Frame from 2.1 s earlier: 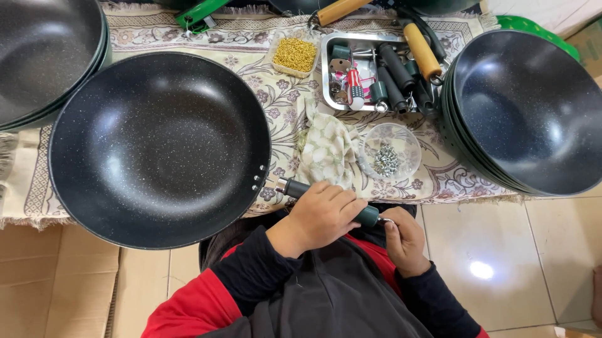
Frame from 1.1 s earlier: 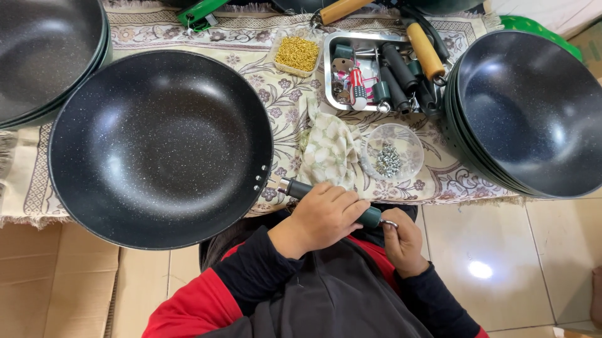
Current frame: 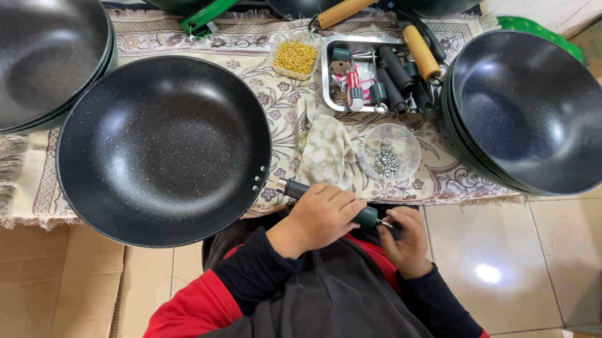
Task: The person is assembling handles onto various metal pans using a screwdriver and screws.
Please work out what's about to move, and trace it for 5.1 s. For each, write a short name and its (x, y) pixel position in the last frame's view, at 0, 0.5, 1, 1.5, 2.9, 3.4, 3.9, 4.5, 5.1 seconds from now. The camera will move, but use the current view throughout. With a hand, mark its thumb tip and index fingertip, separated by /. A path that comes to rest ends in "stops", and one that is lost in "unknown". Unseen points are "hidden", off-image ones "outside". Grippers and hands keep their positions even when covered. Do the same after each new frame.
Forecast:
right hand: (380, 226)/(391, 211) (389, 220)/(389, 213) (376, 228)/(385, 218) (387, 209)/(382, 225) (381, 227)/(379, 214) (389, 219)/(376, 218) (392, 217)/(389, 204) (385, 223)/(382, 206) (374, 233)/(387, 219)

